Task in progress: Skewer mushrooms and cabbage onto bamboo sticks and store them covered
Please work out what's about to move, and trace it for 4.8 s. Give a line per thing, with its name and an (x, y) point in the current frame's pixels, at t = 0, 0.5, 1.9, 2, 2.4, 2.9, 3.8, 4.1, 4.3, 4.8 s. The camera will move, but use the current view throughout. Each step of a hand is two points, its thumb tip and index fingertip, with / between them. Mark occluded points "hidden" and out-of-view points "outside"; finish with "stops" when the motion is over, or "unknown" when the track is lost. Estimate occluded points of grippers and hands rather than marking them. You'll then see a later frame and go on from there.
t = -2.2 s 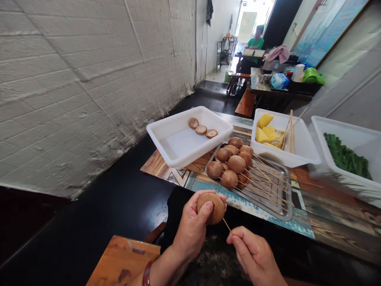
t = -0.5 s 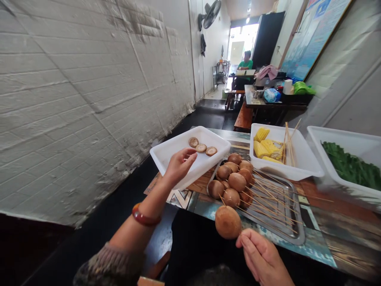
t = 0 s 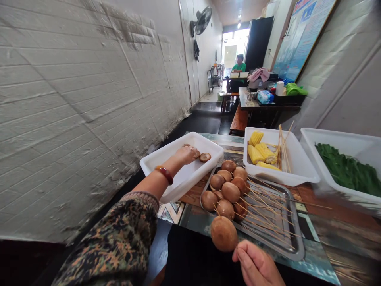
large light-brown mushroom: (225, 237) (230, 231) (220, 257) (220, 258) (220, 257) (219, 256) (215, 259) (214, 257) (215, 257) (215, 261)
smaller dark-brown mushroom: (195, 155) (198, 151) (198, 212) (199, 212) (200, 215) (202, 219) (201, 227) (200, 228) (203, 229) (198, 234)
bamboo skewer: (237, 254) (242, 248) (234, 278) (234, 278) (233, 277) (232, 278) (227, 278) (225, 277) (228, 279) (226, 282)
left hand: (196, 159)/(197, 156) (199, 155)/(199, 153) (199, 215)/(197, 201) (198, 214)/(197, 201) (199, 218)/(196, 202) (200, 218)/(200, 209) (202, 222)/(207, 217) (203, 224)/(206, 219) (196, 222)/(203, 211) (195, 231)/(206, 219)

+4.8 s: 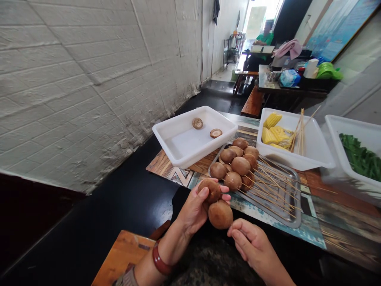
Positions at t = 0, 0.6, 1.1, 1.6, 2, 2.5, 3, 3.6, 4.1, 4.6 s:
large light-brown mushroom: (220, 214) (218, 211) (218, 210) (217, 208) (216, 209) (215, 211) (216, 214) (217, 212) (215, 204) (222, 202)
smaller dark-brown mushroom: (210, 191) (209, 187) (210, 187) (209, 184) (208, 186) (209, 187) (210, 190) (210, 189) (208, 184) (215, 180)
bamboo skewer: (230, 230) (233, 224) (230, 222) (230, 221) (228, 222) (227, 222) (226, 227) (226, 225) (224, 216) (231, 211)
left hand: (209, 188)/(217, 181) (202, 182)/(214, 180) (207, 182)/(215, 182) (205, 179)/(212, 176) (206, 178)/(208, 176) (207, 179)/(210, 178) (209, 183)/(211, 178) (201, 182)/(214, 181) (204, 182)/(218, 183) (217, 183)/(225, 183)
right hand: (231, 227)/(228, 239) (236, 232)/(230, 242) (233, 230)/(228, 240) (231, 227)/(227, 237) (230, 228)/(226, 240) (230, 229)/(226, 240) (227, 226)/(224, 237) (229, 222)/(225, 234) (226, 211)/(222, 222) (234, 209)/(228, 219)

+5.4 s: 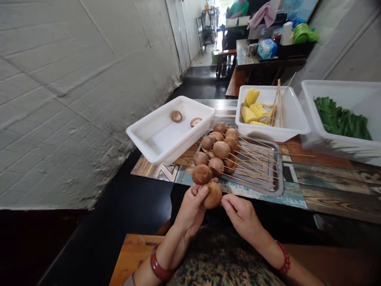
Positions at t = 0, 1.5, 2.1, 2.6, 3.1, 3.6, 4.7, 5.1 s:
large light-brown mushroom: (212, 195) (203, 203) (210, 203) (218, 203) (217, 194) (209, 188) (203, 186) (203, 182)
smaller dark-brown mushroom: (202, 174) (200, 177) (206, 178) (212, 180) (209, 173) (200, 168) (195, 167) (196, 164)
bamboo skewer: (222, 202) (217, 219) (225, 222) (234, 222) (235, 215) (230, 208) (223, 208) (223, 202)
left hand: (208, 184)/(212, 180) (197, 186)/(204, 181) (209, 205)/(213, 195) (217, 205)/(220, 194) (208, 184)/(214, 180) (204, 185)/(206, 175) (200, 188)/(200, 175) (200, 185)/(199, 172)
right hand: (224, 200)/(221, 208) (209, 186)/(208, 184) (211, 183)/(210, 185) (217, 182)/(215, 187) (239, 190)/(231, 187) (262, 187)/(254, 181) (259, 179)/(259, 181) (260, 178)/(263, 182)

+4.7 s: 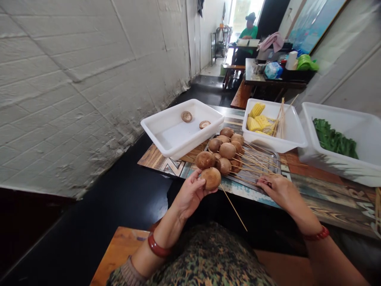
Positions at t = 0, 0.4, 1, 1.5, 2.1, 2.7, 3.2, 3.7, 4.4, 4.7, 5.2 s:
large light-brown mushroom: (211, 179) (211, 176) (209, 172) (206, 165) (198, 160) (203, 164) (208, 168) (209, 168) (209, 169) (210, 169) (214, 174)
smaller dark-brown mushroom: (205, 160) (206, 158) (206, 155) (198, 148) (191, 145) (197, 148) (203, 151) (201, 151) (200, 152) (202, 153) (206, 158)
bamboo skewer: (229, 199) (228, 195) (226, 197) (224, 182) (218, 178) (222, 182) (223, 184) (224, 182) (225, 183) (228, 182) (230, 184)
bamboo skewer: hidden hidden hidden (229, 208) (225, 208) (272, 192) (231, 194) (222, 196) stops
left hand: (209, 180)/(209, 169) (208, 177)/(207, 167) (206, 169)/(206, 164) (202, 162)/(203, 154) (203, 161)/(197, 151) (206, 161)/(201, 154) (198, 155)/(209, 155) (200, 157)/(208, 156) (203, 160)/(208, 157) (214, 165)/(210, 159) (218, 171)/(216, 165)
right hand: (259, 182)/(259, 184) (261, 182)/(262, 186) (299, 217)/(290, 214) (249, 233)/(241, 235) (240, 228)/(232, 230) (275, 200)/(268, 197) (235, 200)/(224, 200) (225, 199)/(216, 189) (224, 200)/(215, 190) (223, 197)/(215, 200) (223, 195)/(216, 201)

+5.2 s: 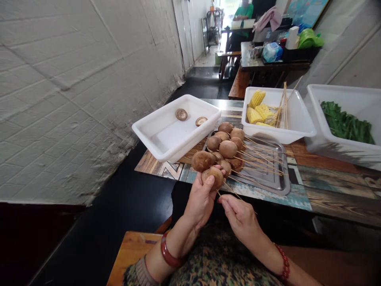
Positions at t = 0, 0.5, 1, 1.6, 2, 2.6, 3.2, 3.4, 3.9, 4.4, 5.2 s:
large light-brown mushroom: (213, 179) (212, 183) (210, 182) (209, 183) (209, 184) (210, 185) (212, 186) (213, 186) (210, 187) stops
smaller dark-brown mushroom: (202, 161) (201, 165) (199, 164) (197, 165) (196, 167) (196, 168) (199, 168) (200, 167) (198, 168) stops
bamboo skewer: (230, 189) (229, 192) (228, 192) (226, 191) (226, 192) (226, 192) (228, 193) (226, 191) (226, 194) (225, 194) (222, 195)
left hand: (216, 175)/(214, 167) (206, 171)/(216, 168) (211, 176)/(212, 170) (203, 173)/(210, 169) (199, 171)/(210, 169) (199, 170)/(206, 169) (204, 175)/(210, 171) (207, 179)/(210, 172) (206, 178)/(209, 173) (198, 180)/(205, 172) (202, 183)/(208, 175)
right hand: (224, 200)/(218, 207) (223, 200)/(216, 206) (224, 205)/(216, 207) (220, 201)/(212, 205) (221, 204)/(212, 205) (219, 205)/(211, 199) (223, 207)/(214, 199) (222, 204)/(214, 199) (221, 208)/(210, 202) (223, 210)/(217, 215) (219, 207)/(215, 215)

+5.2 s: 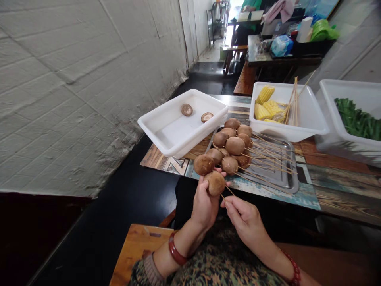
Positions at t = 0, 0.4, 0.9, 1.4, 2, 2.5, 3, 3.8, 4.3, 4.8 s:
large light-brown mushroom: (215, 184) (218, 186) (217, 185) (217, 187) (218, 185) (211, 192) (211, 193) (208, 192) stops
smaller dark-brown mushroom: (204, 164) (207, 166) (205, 166) (204, 167) (206, 167) (201, 173) (201, 174) (197, 173) stops
bamboo skewer: (230, 191) (231, 192) (231, 192) (231, 193) (228, 191) (225, 196) (227, 200) (223, 198) (219, 196) (218, 196)
bamboo skewer: (224, 199) (224, 201) (224, 201) (225, 202) (222, 199) (219, 206) (222, 209) (217, 205) (213, 206) (212, 205)
left hand: (210, 179)/(215, 171) (212, 180)/(217, 172) (209, 176)/(215, 168) (212, 174)/(212, 167) (213, 175)/(215, 168) (190, 165)/(205, 162) (189, 167)/(203, 163) (185, 167)/(201, 163) stops
right hand: (227, 203)/(222, 211) (226, 200)/(220, 209) (227, 203)/(220, 207) (229, 206)/(222, 211) (222, 199)/(220, 211) (220, 205)/(214, 212) (225, 213)/(220, 224) (219, 208)/(215, 219) (216, 205)/(211, 215) (214, 204)/(210, 214)

